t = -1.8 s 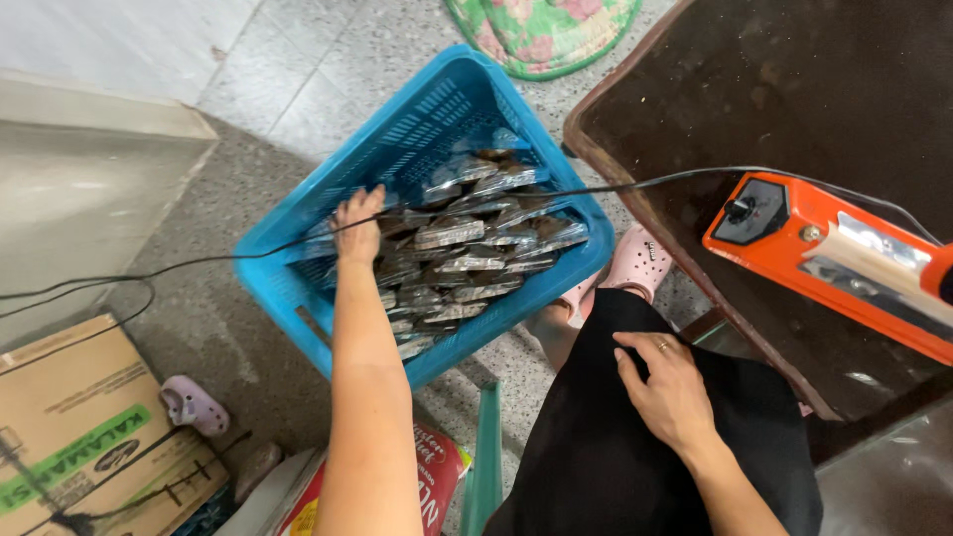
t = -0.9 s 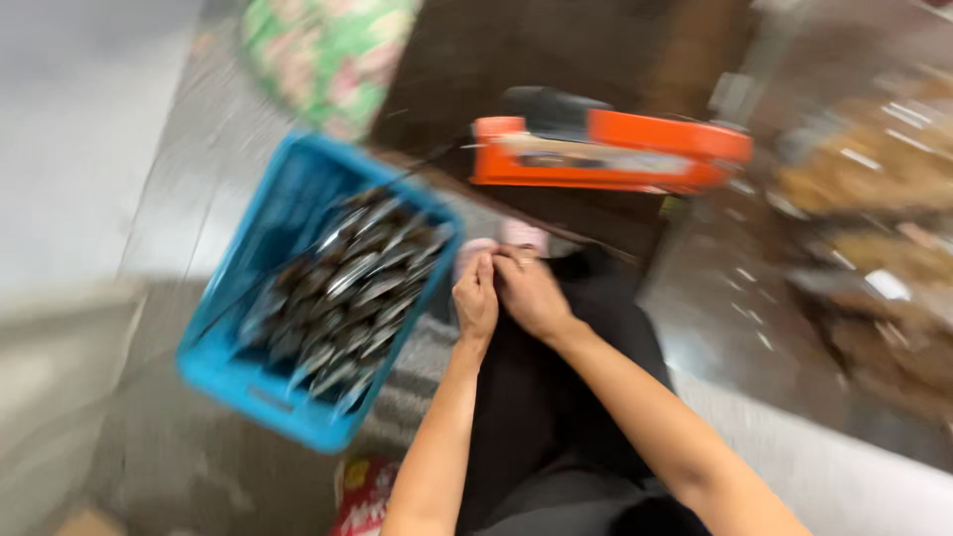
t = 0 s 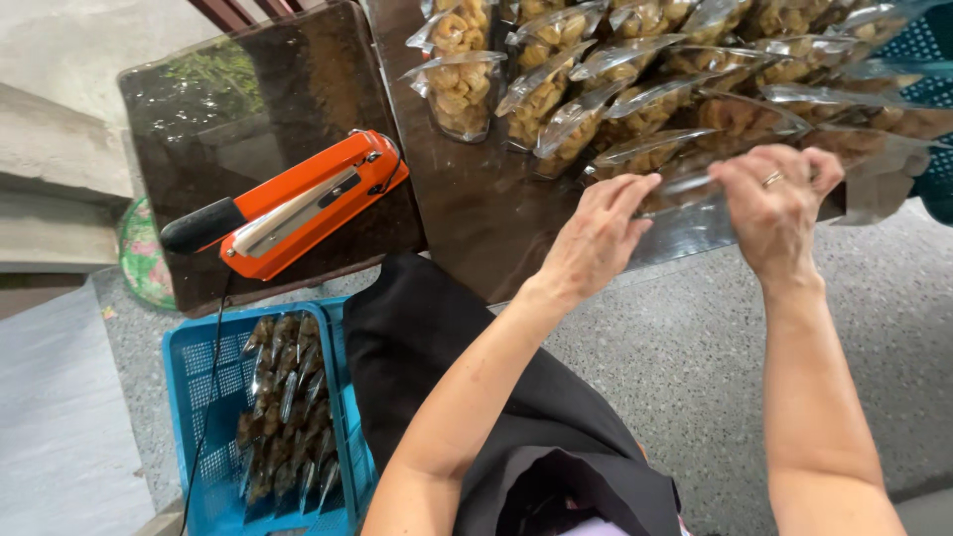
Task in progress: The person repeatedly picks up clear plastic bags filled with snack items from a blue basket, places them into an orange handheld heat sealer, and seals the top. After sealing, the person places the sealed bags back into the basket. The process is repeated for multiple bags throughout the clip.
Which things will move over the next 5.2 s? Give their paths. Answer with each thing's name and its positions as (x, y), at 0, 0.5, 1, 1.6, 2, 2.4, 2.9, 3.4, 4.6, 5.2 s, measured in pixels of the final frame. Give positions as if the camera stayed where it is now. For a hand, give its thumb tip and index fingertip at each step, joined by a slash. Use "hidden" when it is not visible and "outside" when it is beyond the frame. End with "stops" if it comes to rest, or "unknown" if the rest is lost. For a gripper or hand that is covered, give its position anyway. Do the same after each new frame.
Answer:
orange heat sealer with black handle: (305, 205) (305, 205) (322, 202) (347, 201) (350, 200) (348, 195) (349, 194) (346, 194) (308, 200) (308, 200)
clear snack bag: (692, 188) (486, 312) (304, 309) (275, 282) (278, 276) (275, 275) (269, 276) (269, 276) (253, 371) (188, 423)
left hand: (649, 225)/(657, 173) (426, 249)/(450, 243) (153, 202)/(148, 195) (204, 188)/(215, 198) (209, 194)/(224, 205) (208, 195)/(222, 197) (216, 197)/(231, 197) (218, 198)/(234, 196) (251, 333)/(251, 300) (250, 445)/(228, 438)
right hand: (731, 176)/(721, 179) (531, 268)/(529, 191) (336, 290)/(336, 283) (305, 256)/(315, 262) (307, 251)/(316, 256) (303, 252)/(316, 254) (301, 251)/(311, 253) (300, 251)/(308, 251) (316, 370)/(306, 327) (307, 361)/(285, 352)

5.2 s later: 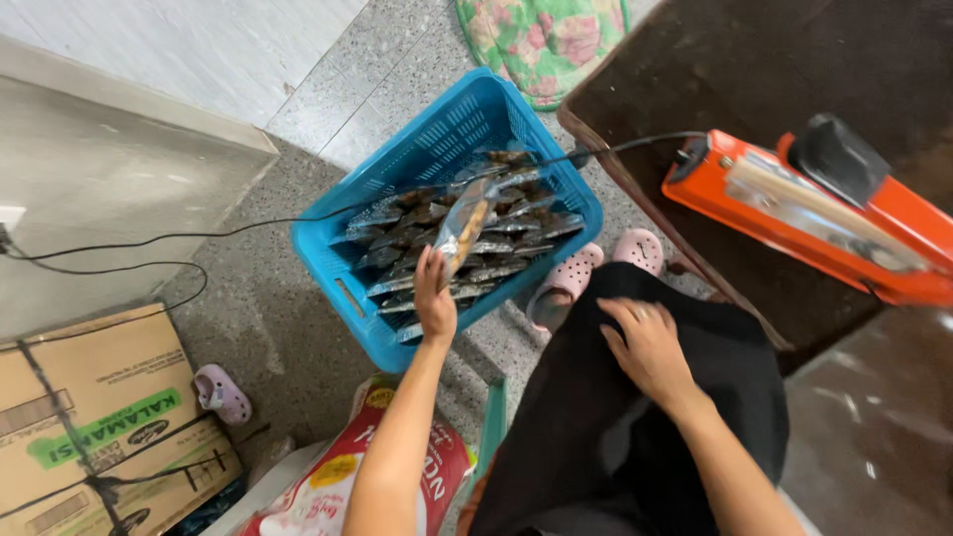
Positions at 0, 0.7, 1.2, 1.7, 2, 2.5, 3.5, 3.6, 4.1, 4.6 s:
orange heat sealer with black handle: (826, 216) (826, 216) (826, 216) (826, 216) (826, 216) (826, 216) (826, 216) (826, 216) (826, 216) (793, 251)
clear snack bag: (466, 226) (437, 178) (431, 182) (431, 182) (431, 182) (431, 182) hidden hidden hidden hidden
clear snack bag: outside outside outside outside outside outside outside outside (826, 509) (695, 367)
left hand: (443, 272)/(445, 250) (431, 189)/(441, 172) (479, 150)/(485, 125) (504, 170)/(512, 158) (498, 193)/(504, 164) (527, 193)/(503, 152) outside outside outside outside/(944, 176)
right hand: (602, 332)/(601, 302) (627, 317)/(625, 306) (626, 316)/(625, 305) (628, 318)/(628, 308) (630, 318)/(630, 307) (633, 318)/(633, 310) outside outside outside (812, 471)/(788, 412)

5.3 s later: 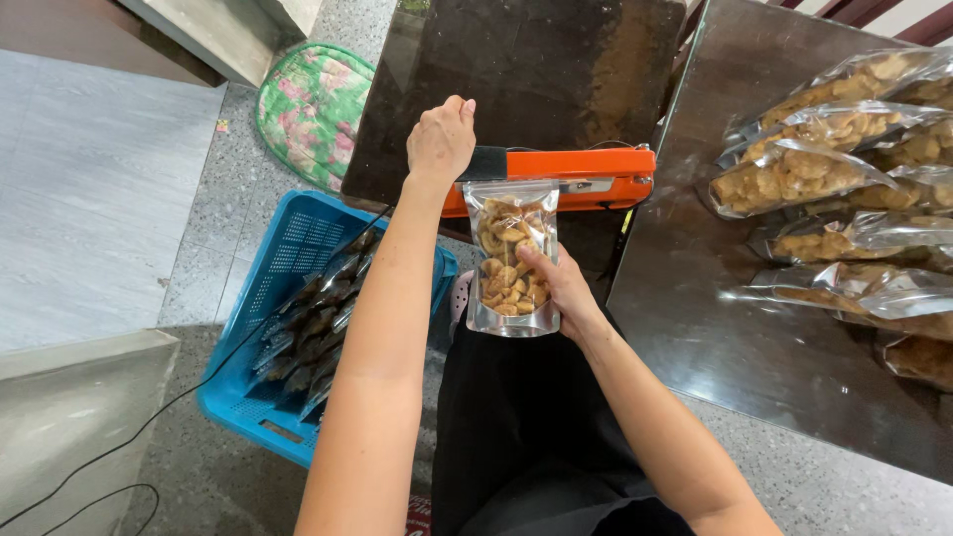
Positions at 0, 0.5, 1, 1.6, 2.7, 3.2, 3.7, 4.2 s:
orange heat sealer with black handle: (539, 174) (544, 174) (548, 177) (548, 180) (532, 151) stops
clear snack bag: (512, 259) (517, 260) (517, 263) (511, 266) (511, 296) (397, 317) (313, 252) (319, 244)
left hand: (470, 101)/(464, 118) (464, 106)/(460, 122) (467, 110)/(468, 127) (467, 112)/(468, 129) (509, 137)/(503, 108) (357, 353)/(358, 320) (319, 277)/(309, 267) (312, 245)/(314, 232)
right hand: (523, 248)/(517, 237) (527, 251)/(520, 236) (525, 252)/(519, 236) (529, 246)/(517, 240) (526, 304)/(522, 275) (432, 317)/(396, 278) (458, 298)/(453, 288) (458, 293)/(452, 284)

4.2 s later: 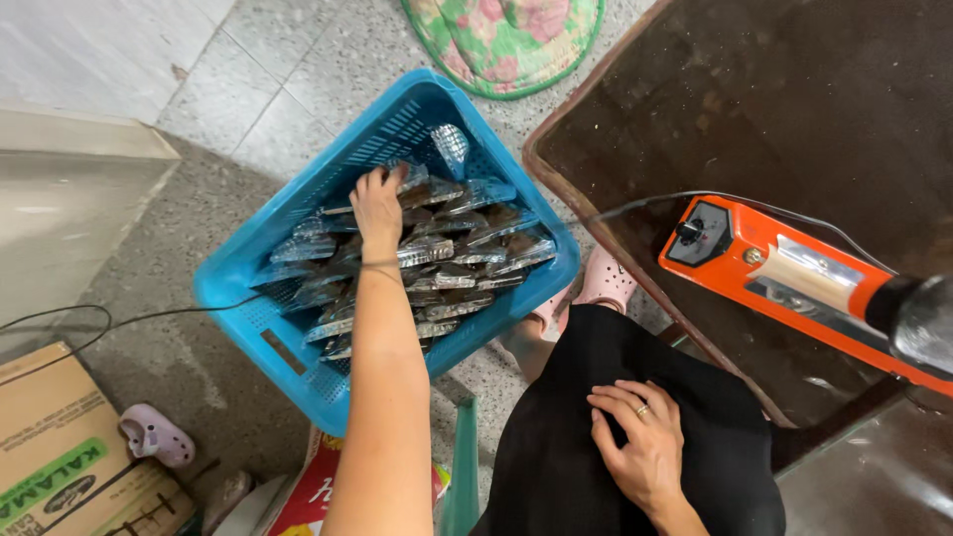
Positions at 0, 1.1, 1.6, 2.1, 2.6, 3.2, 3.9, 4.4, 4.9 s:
orange heat sealer with black handle: (812, 286) (812, 286) (812, 286) (812, 286) (812, 286) (812, 286) (815, 326) (788, 311) (779, 295)
clear snack bag: hidden hidden hidden hidden outside outside (739, 477) (737, 452) (747, 464)
left hand: (393, 183)/(403, 166) (445, 174)/(452, 161) (455, 200)/(444, 163) (685, 404)/(671, 405) outside outside outside (923, 283)/(849, 269) (855, 241)/(804, 238)
right hand: (595, 412)/(594, 398) (600, 403)/(598, 389) (599, 402)/(599, 392) (723, 510)/(747, 493) outside outside outside/(809, 529) outside/(811, 490) outside/(825, 500)

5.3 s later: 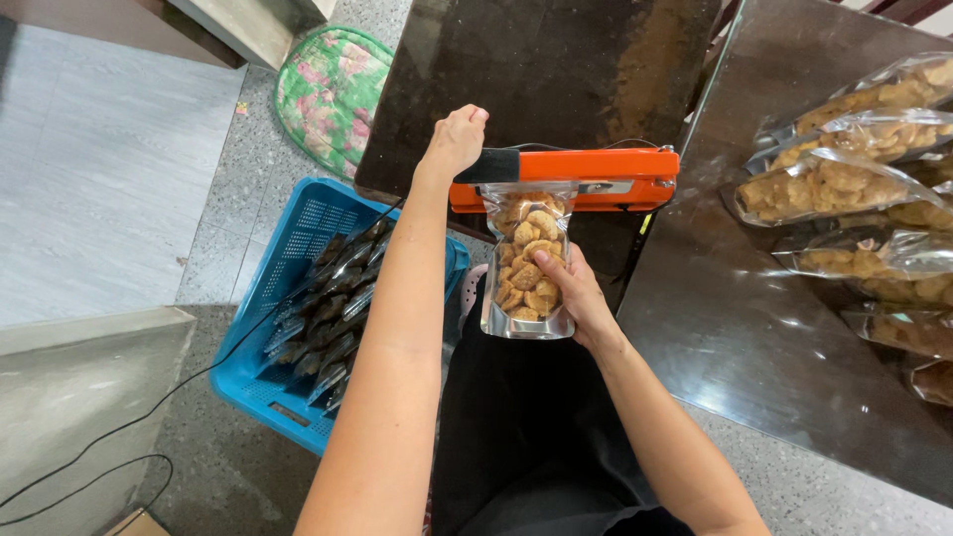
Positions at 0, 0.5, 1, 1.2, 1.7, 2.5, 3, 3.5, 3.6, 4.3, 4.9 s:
orange heat sealer with black handle: (563, 176) (565, 175) (564, 174) (563, 173) (563, 166) (524, 148) stops
clear snack bag: (529, 261) (523, 263) (523, 261) (523, 260) (521, 267) (457, 381) (396, 370) (341, 283) (320, 262) (316, 207) (329, 207)
left hand: (481, 109)/(482, 118) (481, 107)/(485, 112) (481, 107)/(483, 113) (480, 106)/(482, 112) (506, 67)/(497, 64) (396, 300)/(407, 336) (362, 381)/(380, 353) (345, 328)/(350, 319) (328, 305)/(330, 296) (323, 209)/(325, 194) (389, 242)/(372, 231)
right hand: (541, 252)/(536, 239) (538, 250)/(530, 238) (538, 251)/(532, 238) (537, 249)/(531, 236) (537, 260)/(531, 248) (463, 396)/(462, 356) (432, 373)/(403, 340) (445, 297)/(441, 285) (451, 288)/(450, 280) (447, 279)/(444, 272) (455, 278)/(454, 272)

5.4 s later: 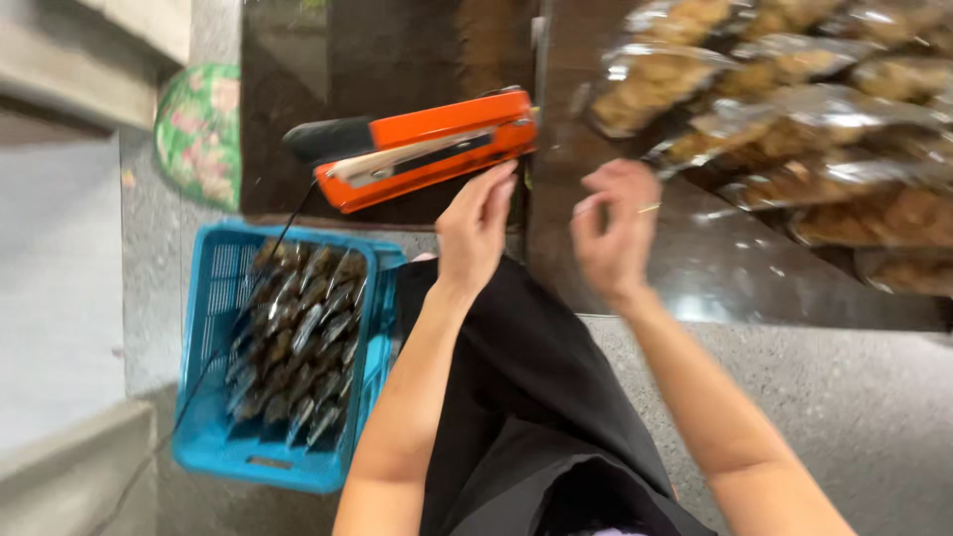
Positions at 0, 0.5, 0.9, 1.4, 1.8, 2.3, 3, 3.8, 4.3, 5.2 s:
orange heat sealer with black handle: (420, 149) (420, 149) (420, 149) (455, 141) (461, 134) (471, 135) (471, 135) (467, 138) (460, 146) (405, 143)
clear snack bag: (652, 86) (659, 111) (548, 261) (477, 254) (457, 224) (460, 223) (463, 227) (460, 229) (463, 232) (415, 293)
left hand: (506, 191)/(509, 168) (682, 112)/(684, 95) (536, 175)/(525, 181) (369, 51)/(362, 55) (369, 69)/(363, 77) (377, 79)/(369, 95) (371, 84)/(375, 103) (373, 83)/(375, 98) (375, 82)/(374, 98) (354, 339)/(335, 315)
right hand: (592, 204)/(595, 195) (718, 255)/(724, 238) (599, 297)/(578, 227) (491, 241)/(468, 255) (463, 200)/(440, 216) (463, 194)/(440, 206) (464, 201)/(446, 214) (457, 202)/(442, 206) (454, 212)/(437, 217) (388, 319)/(384, 293)

